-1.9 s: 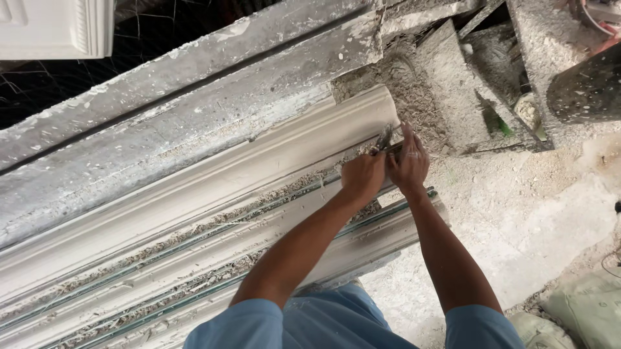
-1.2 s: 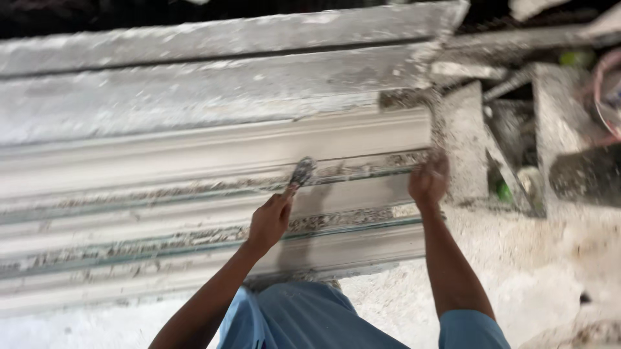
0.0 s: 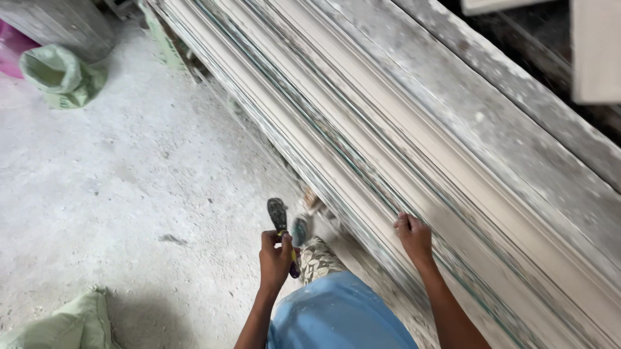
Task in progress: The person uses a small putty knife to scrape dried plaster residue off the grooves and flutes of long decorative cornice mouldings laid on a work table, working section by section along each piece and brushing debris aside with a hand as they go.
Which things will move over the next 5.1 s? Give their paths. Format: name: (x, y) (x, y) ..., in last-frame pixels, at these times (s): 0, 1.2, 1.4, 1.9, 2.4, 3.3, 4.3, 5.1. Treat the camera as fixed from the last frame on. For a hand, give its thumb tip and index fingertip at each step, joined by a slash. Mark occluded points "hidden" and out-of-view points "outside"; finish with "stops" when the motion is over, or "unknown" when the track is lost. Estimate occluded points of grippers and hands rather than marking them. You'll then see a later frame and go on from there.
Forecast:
small putty knife with purple handle: (282, 233) (271, 42) (281, 14) (288, 21) outside (268, 3) (278, 3) (328, 53)
left hand: (288, 235)/(282, 235) (253, 20)/(256, 10) (264, 14)/outside (276, 24)/(277, 21) (256, 2)/outside (266, 6)/(271, 17) outside/(280, 1) (319, 47)/(328, 50)
right hand: (399, 212)/(397, 214) (270, 55)/(279, 42) (280, 29)/(287, 23) (287, 20)/(290, 17) outside/(275, 1) (260, 39)/(272, 21) (354, 144)/(375, 142) (344, 138)/(363, 135)

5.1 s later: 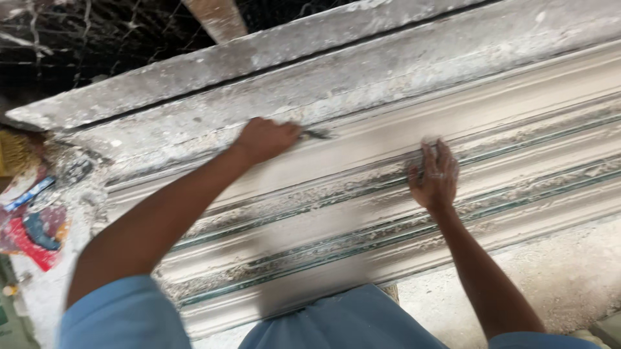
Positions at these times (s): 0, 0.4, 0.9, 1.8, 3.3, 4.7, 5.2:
small putty knife with purple handle: (305, 132) (390, 102) (492, 77) (596, 39) outside outside outside
left hand: (294, 140)/(297, 126) (382, 107)/(379, 101) (473, 80)/(469, 79) (591, 38)/(585, 41) outside outside outside
right hand: (414, 165)/(425, 142) (416, 164)/(421, 145) (555, 119)/(564, 96) (539, 129)/(548, 106) outside outside outside

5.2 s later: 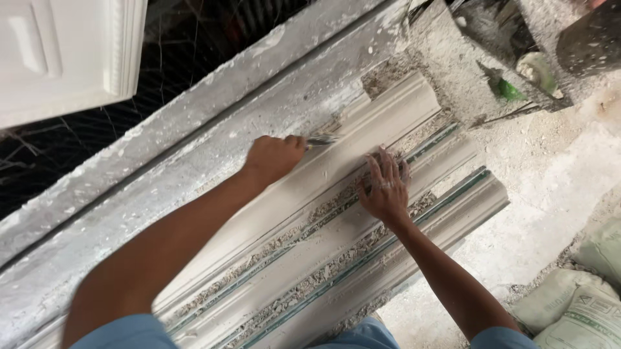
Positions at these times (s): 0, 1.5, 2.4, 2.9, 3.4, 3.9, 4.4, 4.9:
small putty knife with purple handle: (310, 142) (383, 86) outside outside outside outside outside outside
left hand: (308, 141)/(306, 131) (378, 85)/(373, 87) outside outside outside outside outside outside
right hand: (360, 181)/(370, 154) (363, 185)/(371, 159) (231, 251)/(232, 244) outside outside outside outside outside

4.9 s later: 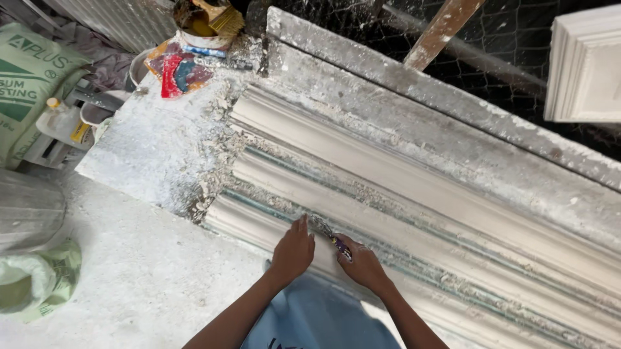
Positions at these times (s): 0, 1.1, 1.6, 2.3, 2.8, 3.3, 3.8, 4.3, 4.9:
small putty knife with purple handle: (332, 238) (274, 120) (262, 117) (297, 119) (251, 109) (279, 113) (357, 148) (348, 154) (324, 139)
left hand: (311, 236)/(304, 215) (266, 115)/(263, 117) (251, 115)/(252, 109) (268, 127)/(260, 110) (253, 118)/(257, 110) (267, 116)/(270, 109) (344, 148)/(341, 151) (334, 154)/(337, 151) (319, 142)/(323, 143)
right hand: (338, 253)/(337, 232) (277, 127)/(276, 118) (270, 127)/(269, 116) (298, 125)/(301, 128) (254, 98)/(252, 113) (393, 195)/(396, 187) (418, 227)/(439, 218) (414, 235)/(434, 224) (411, 237)/(432, 226)

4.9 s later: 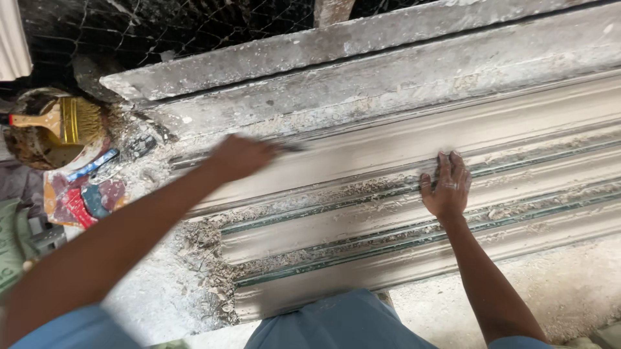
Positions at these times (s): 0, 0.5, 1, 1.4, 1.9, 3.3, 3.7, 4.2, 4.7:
small putty knife with purple handle: (278, 147) (224, 147) (406, 109) (289, 126) (391, 109) (577, 87) (326, 117) (568, 68) (459, 104)
left hand: (275, 158)/(279, 151) (224, 155)/(229, 143) (397, 114)/(394, 108) (297, 127)/(297, 111) (387, 117)/(389, 111) (558, 93)/(549, 95) (337, 120)/(327, 110) (562, 73)/(543, 72) (449, 111)/(469, 98)
right hand: (427, 175)/(442, 152) (427, 175)/(442, 152) (427, 169)/(441, 147) (518, 145)/(535, 125) (516, 142)/(525, 123) (527, 149)/(537, 127) (518, 142)/(531, 122) (515, 148)/(522, 129) outside

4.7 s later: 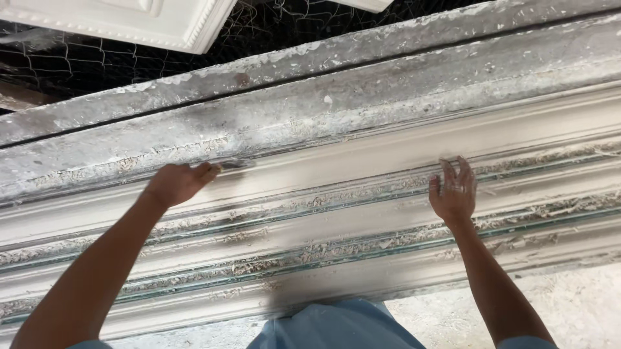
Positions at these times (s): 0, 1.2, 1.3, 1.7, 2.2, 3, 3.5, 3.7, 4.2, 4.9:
small putty knife with purple handle: (223, 165) (393, 122) (411, 117) (287, 141) (464, 110) (485, 114) (371, 135) (489, 113) (432, 117) (509, 97)
left hand: (213, 171)/(234, 160) (383, 123)/(379, 125) (403, 122)/(398, 122) (289, 146)/(283, 135) (452, 116)/(452, 114) (462, 118)/(471, 113) (359, 139)/(376, 132) (476, 119)/(478, 118) (434, 121)/(426, 117) (508, 103)/(499, 96)
right hand: (437, 177)/(447, 161) (438, 175)/(443, 159) (436, 177)/(440, 161) (513, 167)/(522, 149) (531, 158)/(535, 140) (545, 159)/(548, 142) (538, 159)/(549, 138) (538, 159)/(548, 139) (540, 161)/(550, 138) (600, 147)/(602, 132)

